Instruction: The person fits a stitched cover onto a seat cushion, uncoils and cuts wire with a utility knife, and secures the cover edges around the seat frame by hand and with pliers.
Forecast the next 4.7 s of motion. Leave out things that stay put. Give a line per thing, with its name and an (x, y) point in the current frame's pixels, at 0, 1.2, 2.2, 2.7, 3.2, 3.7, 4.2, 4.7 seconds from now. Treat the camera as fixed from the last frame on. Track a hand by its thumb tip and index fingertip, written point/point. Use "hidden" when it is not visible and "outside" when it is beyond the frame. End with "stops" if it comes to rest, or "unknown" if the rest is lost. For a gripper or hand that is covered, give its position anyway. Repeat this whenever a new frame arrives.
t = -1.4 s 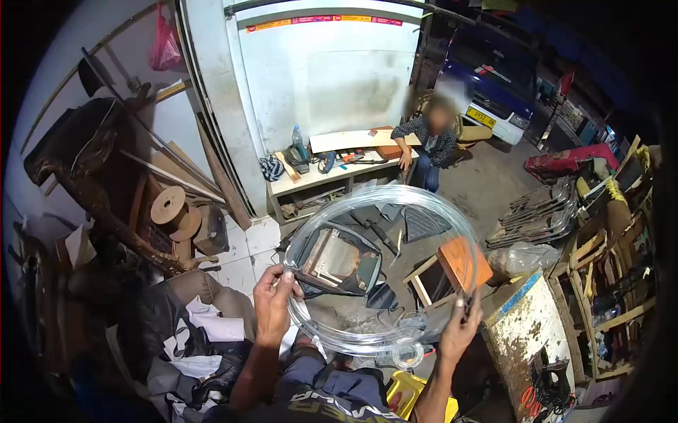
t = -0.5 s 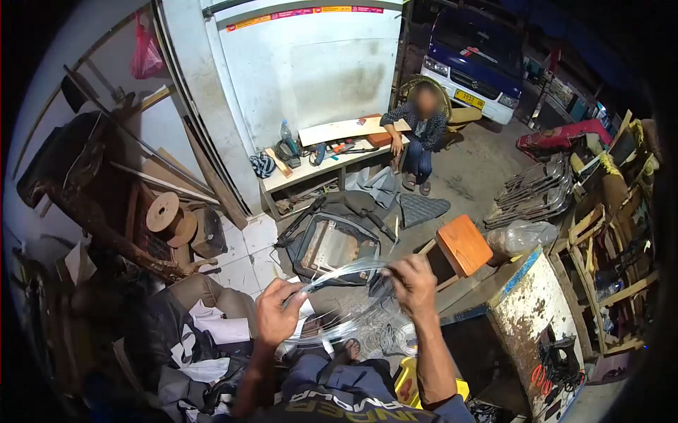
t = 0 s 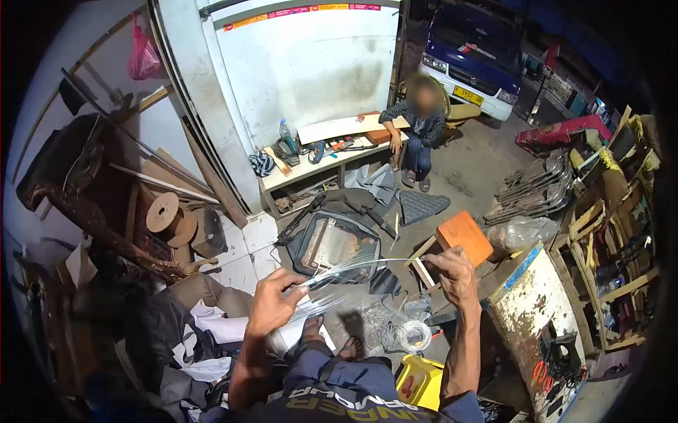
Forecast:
coil of silver wire: (331, 294) (359, 284) (395, 290) (393, 272) (384, 279) (383, 296) (376, 293) (372, 314)
left hand: (306, 290)/(304, 280) (358, 272)/(363, 264) (335, 340)/(336, 339) (364, 325)/(368, 310) (379, 293)/(380, 291) (376, 301)/(378, 300) (373, 303)/(375, 301) (348, 303)/(351, 308)
right hand: (432, 268)/(428, 257) (338, 318)/(349, 286) (426, 278)/(423, 270) (400, 290)/(402, 275) (397, 270)/(391, 282) (400, 260)/(393, 268) (398, 270)/(394, 269) (513, 244)/(507, 245)

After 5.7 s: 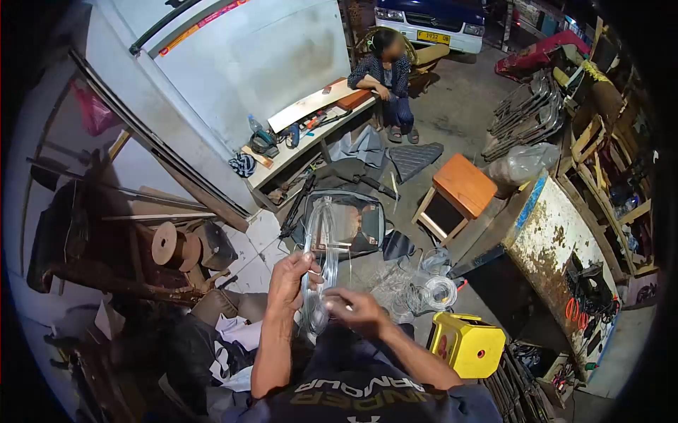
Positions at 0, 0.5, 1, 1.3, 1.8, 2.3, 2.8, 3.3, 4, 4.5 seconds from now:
coil of silver wire: (321, 264) (307, 257) (329, 235) (336, 224) (366, 230) (375, 289) (388, 262) (326, 238) (368, 243) (331, 251)
left hand: (309, 255)/(315, 259) (266, 235)/(273, 239) (302, 216)/(305, 224) (308, 198)/(313, 209) (333, 224)/(335, 232) (368, 259)/(370, 275) (374, 244)/(391, 247) (295, 197)/(297, 197) (337, 231)/(345, 236) (296, 224)/(306, 229)
right hand: (334, 302)/(336, 291) (407, 357)/(402, 355) (461, 341)/(461, 335) (457, 314)/(456, 302) (403, 242)/(404, 231) (403, 257)/(406, 242) (375, 286)/(383, 280) (408, 372)/(402, 368) (370, 259)/(375, 234) (438, 296)/(428, 289)

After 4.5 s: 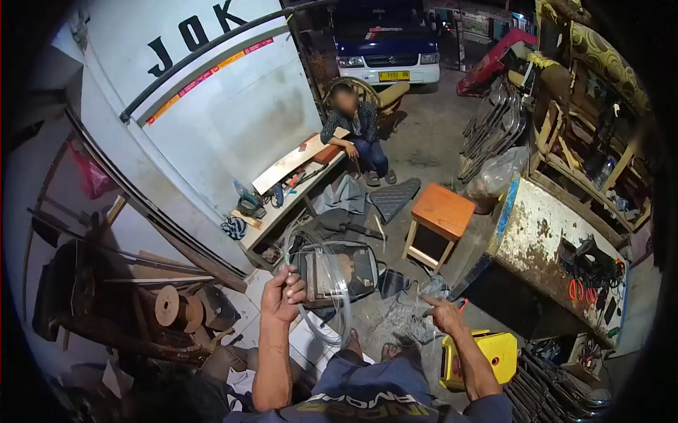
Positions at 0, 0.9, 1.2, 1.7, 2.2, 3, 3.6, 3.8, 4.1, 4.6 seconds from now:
coil of silver wire: (320, 288) (290, 293) (259, 296) (271, 286) (382, 208) (332, 284) (331, 306) (319, 318) (317, 316) (336, 313)
single length of wire: (392, 296) (348, 322) (370, 344) (412, 366) (416, 364) (517, 287) (415, 263) (409, 225) (402, 278) (431, 257)
left hand: (286, 268)/(295, 271) (243, 257)/(249, 257) (209, 268)/(212, 267) (240, 243)/(240, 245) (340, 176)/(345, 178) (314, 238)/(317, 243) (297, 266)/(302, 270) (290, 273)/(294, 275) (292, 260)/(297, 261) (318, 275)/(321, 278)
right hand: (432, 315)/(421, 311) (372, 339)/(368, 333) (485, 327)/(480, 329) (541, 394)/(542, 390) (517, 402)/(517, 391) (515, 346)/(514, 336) (440, 228)/(445, 232) (431, 234)/(435, 237) (434, 269)/(437, 272) (450, 228)/(451, 229)

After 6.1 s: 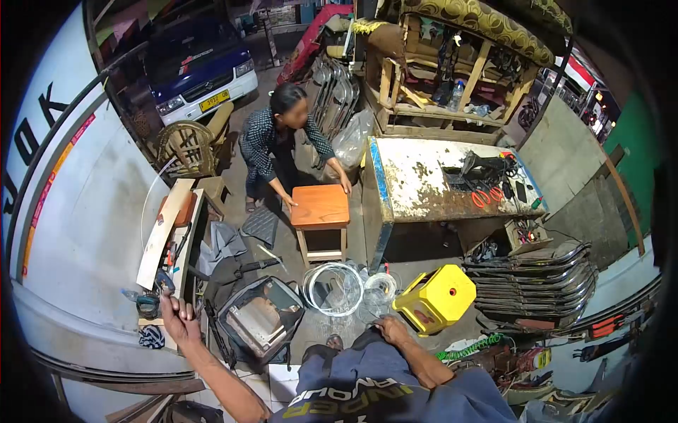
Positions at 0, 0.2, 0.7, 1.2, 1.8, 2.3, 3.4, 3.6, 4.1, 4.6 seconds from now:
single length of wire: (154, 227) (218, 301) (243, 207) (350, 196) (436, 232) (364, 263) (227, 339) (246, 326) hidden hidden
left hand: (162, 298)/(169, 291) (178, 310)/(184, 301) (265, 251)/(271, 239) (352, 204)/(354, 195) (433, 239)/(430, 238) (367, 296)/(367, 293) (239, 344)/(240, 340) (253, 330)/(254, 329) (262, 371)/(259, 371) (269, 375)/(269, 381)
right hand: (378, 325)/(375, 323) (372, 322)/(369, 316) (430, 292)/(425, 292) (495, 250)/(493, 249) (442, 227)/(432, 233) (360, 264)/(353, 271) (238, 276)/(240, 275) (221, 272)/(220, 271) (168, 253)/(162, 250) (171, 256)/(169, 251)

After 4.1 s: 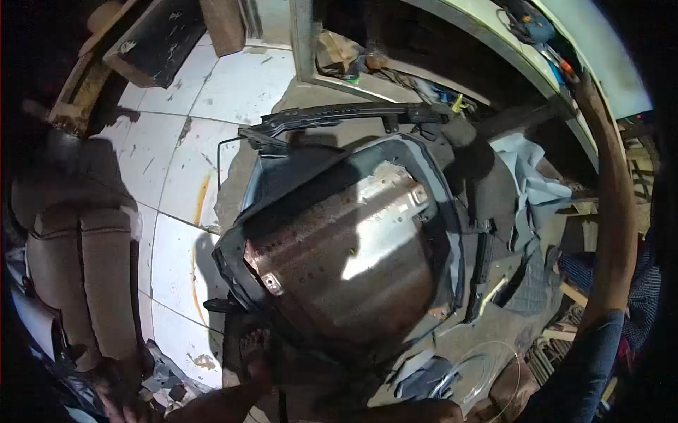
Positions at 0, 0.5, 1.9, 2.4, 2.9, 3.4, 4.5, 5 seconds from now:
single length of wire: hidden hidden (389, 384) (402, 389) (402, 398) (397, 400) (393, 416) (397, 416)
orange-handled pliers: (568, 70) (605, 74) (386, 416) (395, 405) (397, 415) stops
left hand: (130, 390)/(129, 365) (122, 407)/(108, 382) (367, 385)/(375, 387) (386, 395)/(392, 388) (389, 402)/(389, 398) (386, 403)/(385, 400) (382, 418)/(388, 413) (380, 417)/(387, 415)
right hand: (573, 75)/(577, 65) (594, 84)/(597, 86) (366, 421)/(375, 414) (382, 417)/(390, 406) outside/(392, 414) outside/(393, 413) stops

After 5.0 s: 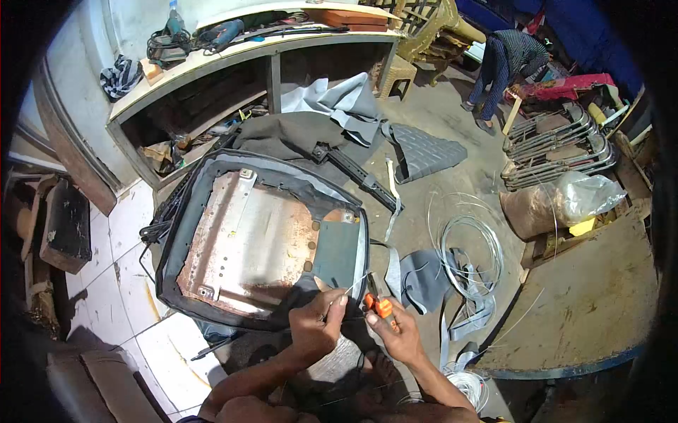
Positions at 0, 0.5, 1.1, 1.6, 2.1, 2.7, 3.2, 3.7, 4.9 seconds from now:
single length of wire: (353, 286) (353, 286) (343, 281) (341, 277) (331, 289) (335, 280) (338, 281) (339, 280) (343, 283)
orange-handled pliers: (380, 304) (380, 300) (378, 299) (366, 306) (362, 310) (360, 300) (364, 303) (365, 302) (371, 302)
left hand: (339, 299)/(342, 292) (340, 300)/(342, 292) (333, 294)/(336, 287) (330, 293)/(329, 285) (327, 295)/(327, 289) (324, 297)/(323, 284) (324, 296)/(325, 283) (327, 298)/(326, 286) (334, 296)/(334, 288)
right hand: (370, 317)/(370, 304) (369, 309)/(377, 295) (365, 313)/(372, 299) (364, 315)/(353, 316) (364, 320)/(351, 317) (352, 318)/(356, 306) (353, 316)/(357, 309) (355, 318)/(358, 303) (361, 312)/(367, 304)

